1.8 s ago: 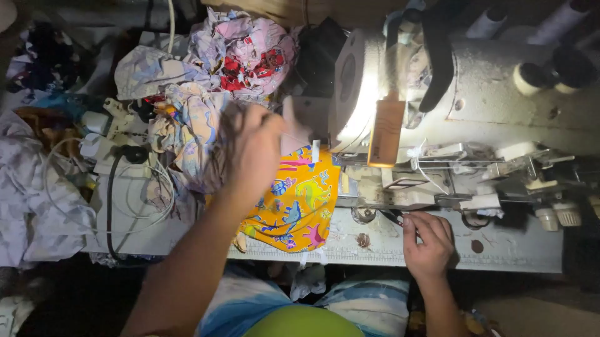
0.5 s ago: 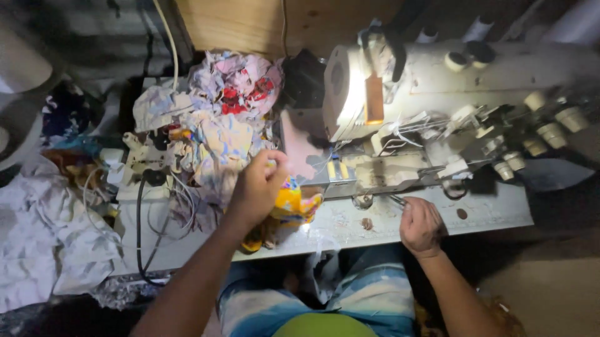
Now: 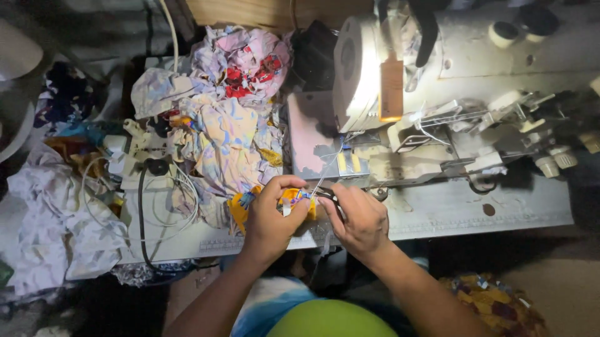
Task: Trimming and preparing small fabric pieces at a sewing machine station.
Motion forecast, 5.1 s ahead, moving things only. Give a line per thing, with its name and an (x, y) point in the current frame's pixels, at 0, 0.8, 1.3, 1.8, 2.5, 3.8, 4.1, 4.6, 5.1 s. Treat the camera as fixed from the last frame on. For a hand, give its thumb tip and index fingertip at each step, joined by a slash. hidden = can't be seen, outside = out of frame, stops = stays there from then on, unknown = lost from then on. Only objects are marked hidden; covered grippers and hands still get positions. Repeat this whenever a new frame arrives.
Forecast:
orange dinosaur-print garment: (286, 201) (320, 210) (318, 209) (301, 224) (311, 193) (318, 196) (311, 192) stops
red-handled thread snips: (332, 201) (382, 211) (379, 214) (371, 212) (361, 209) (375, 203) (369, 212) (367, 215) (365, 216)
left hand: (306, 202)/(303, 183) (300, 191)/(309, 180) (304, 202)/(308, 185) (285, 254)/(289, 246) (329, 117)/(319, 122) (327, 134)/(321, 138) (331, 124)/(338, 117) (325, 121)/(337, 108) (324, 120)/(332, 107)
right hand: (321, 200)/(328, 190) (360, 207)/(353, 211) (354, 209)/(346, 211) (371, 239)/(362, 239) (345, 198)/(340, 207) (356, 200)/(348, 200) (347, 208)/(343, 208) (348, 208)/(340, 208) (347, 210)/(338, 214)

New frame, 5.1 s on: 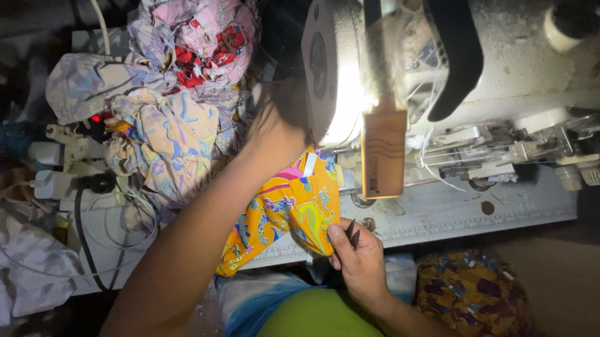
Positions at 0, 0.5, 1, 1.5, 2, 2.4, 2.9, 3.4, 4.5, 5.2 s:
orange dinosaur-print garment: (286, 211) (290, 208) (295, 212) (293, 209) (296, 214) (287, 212) (287, 209) (291, 203) (267, 243) (258, 239)
red-handled thread snips: (352, 235) (354, 239) (361, 240) (361, 238) (355, 247) (347, 244) (351, 244) (357, 223) (406, 202) (406, 202)
left hand: (302, 119)/(311, 102) (300, 125)/(303, 91) (301, 132)/(297, 92) (299, 132)/(294, 85) (303, 132)/(300, 101) (299, 118)/(303, 112) (296, 111)/(306, 100) (297, 110)/(291, 62) (109, 318)/(96, 275) (155, 290)/(142, 276)
right hand: (332, 229)/(322, 230) (331, 234)/(321, 223) (337, 236)/(326, 226) (338, 233)/(327, 224) (329, 244)/(317, 246) (325, 240)/(315, 230) (329, 238)/(317, 228) (335, 218)/(323, 230) (338, 208)/(332, 203) (324, 232)/(312, 236)

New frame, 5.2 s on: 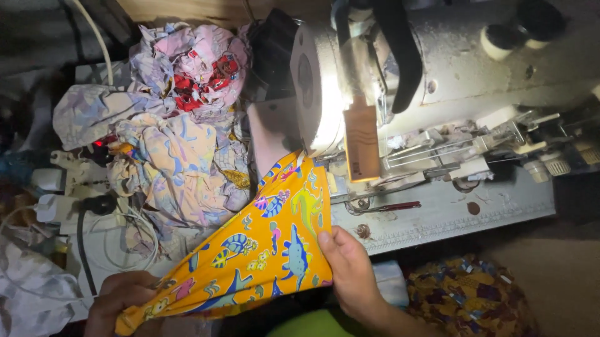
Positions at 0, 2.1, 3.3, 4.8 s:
orange dinosaur-print garment: (258, 248) (264, 251) (258, 233) (232, 236)
left hand: (159, 305)/(147, 292) (144, 331)/(156, 304) (179, 295)/(180, 265) (132, 268)/(128, 265)
right hand: (320, 237)/(310, 243) (322, 217)/(307, 215) (325, 206)/(308, 197) (328, 222)/(314, 220)

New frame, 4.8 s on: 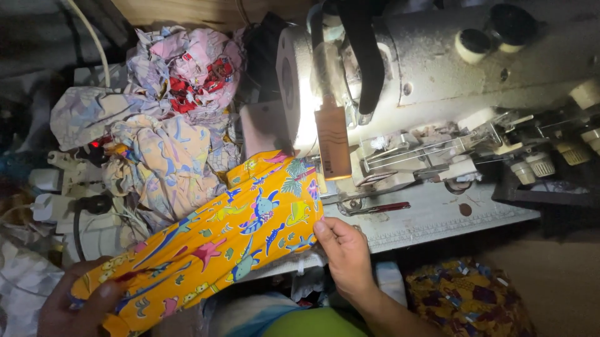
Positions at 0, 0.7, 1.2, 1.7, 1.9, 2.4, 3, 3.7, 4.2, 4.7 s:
orange dinosaur-print garment: (220, 239) (218, 230) (219, 216) (218, 207) (225, 199) (231, 206) (220, 209) (241, 193) (200, 239) (198, 241)
red-handled thread snips: (385, 208) (385, 208) (385, 208) (385, 208) (385, 208) (385, 208) (385, 208) (385, 208) (365, 210) (285, 206)
black cap: (548, 187) (548, 187) (548, 187) (548, 187) (548, 187) (594, 186) (585, 158) (585, 158) (585, 158) hidden
left hand: (121, 270)/(116, 267) (124, 258)/(118, 257) (131, 243)/(125, 242) (289, 161)/(282, 156) (296, 157)/(278, 155) (295, 157)/(282, 146) (299, 155)/(283, 149) (224, 111)/(219, 106) (269, 205)/(265, 186) (268, 210)/(267, 197)
right hand: (316, 226)/(303, 224) (315, 220)/(306, 221) (314, 202)/(306, 215) outside (519, 266)/(510, 258) (587, 219)/(588, 226) (534, 235)/(542, 229) (395, 243)/(390, 228) (371, 221)/(367, 207) (280, 216)/(282, 197)

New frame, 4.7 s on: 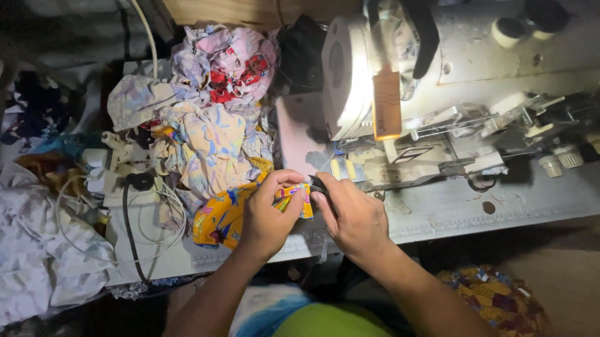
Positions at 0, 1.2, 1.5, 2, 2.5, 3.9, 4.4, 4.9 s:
orange dinosaur-print garment: (239, 213) (230, 218) (229, 219) (235, 226) (235, 230) (245, 235) (250, 238) (244, 237)
red-handled thread snips: (319, 186) (355, 222) (344, 234) (346, 232) (352, 226) (327, 273) (306, 231) (315, 234)
left hand: (302, 190)/(301, 178) (297, 231)/(319, 220) (302, 237)/(323, 224) (288, 247)/(300, 236) (296, 251)/(314, 238) (284, 250)/(271, 246) (248, 236)/(248, 236) (255, 248)/(247, 226)
right hand: (314, 195)/(316, 177) (341, 227)/(340, 212) (320, 238)/(331, 239) (317, 245)/(312, 222) (332, 232)/(333, 208) (313, 278)/(312, 260) (285, 241)/(287, 203) (296, 229)/(284, 219)

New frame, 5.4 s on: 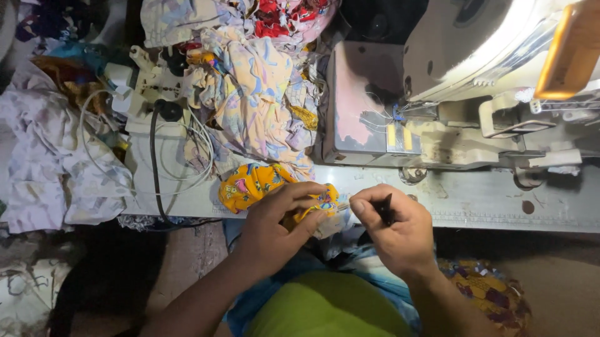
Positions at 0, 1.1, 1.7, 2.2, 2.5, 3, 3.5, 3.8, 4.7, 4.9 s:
orange dinosaur-print garment: (277, 192) (284, 189) (285, 190) (275, 190) (278, 191) (286, 190) (286, 189) (286, 191) (312, 210) (319, 221)
red-handled thread snips: (384, 210) (360, 199) (387, 222) (382, 217) (378, 221) hidden hidden hidden (403, 213) (402, 214)
left hand: (322, 215)/(325, 190) (339, 210)/(339, 211) (330, 212)/(335, 209) (347, 205)/(330, 192) (351, 207)/(334, 194) (355, 212)/(340, 199) (356, 210)/(339, 196) (357, 215)/(342, 199) (338, 201)/(351, 197) (360, 208)/(371, 178)
right hand: (356, 206)/(352, 208) (361, 206)/(368, 193) (360, 213)/(369, 197) (374, 224)/(378, 203) (362, 228)/(370, 210) (369, 222)/(375, 213) (376, 222)/(379, 214) (375, 221)/(380, 212) (386, 212)/(377, 231) (385, 218)/(375, 233)

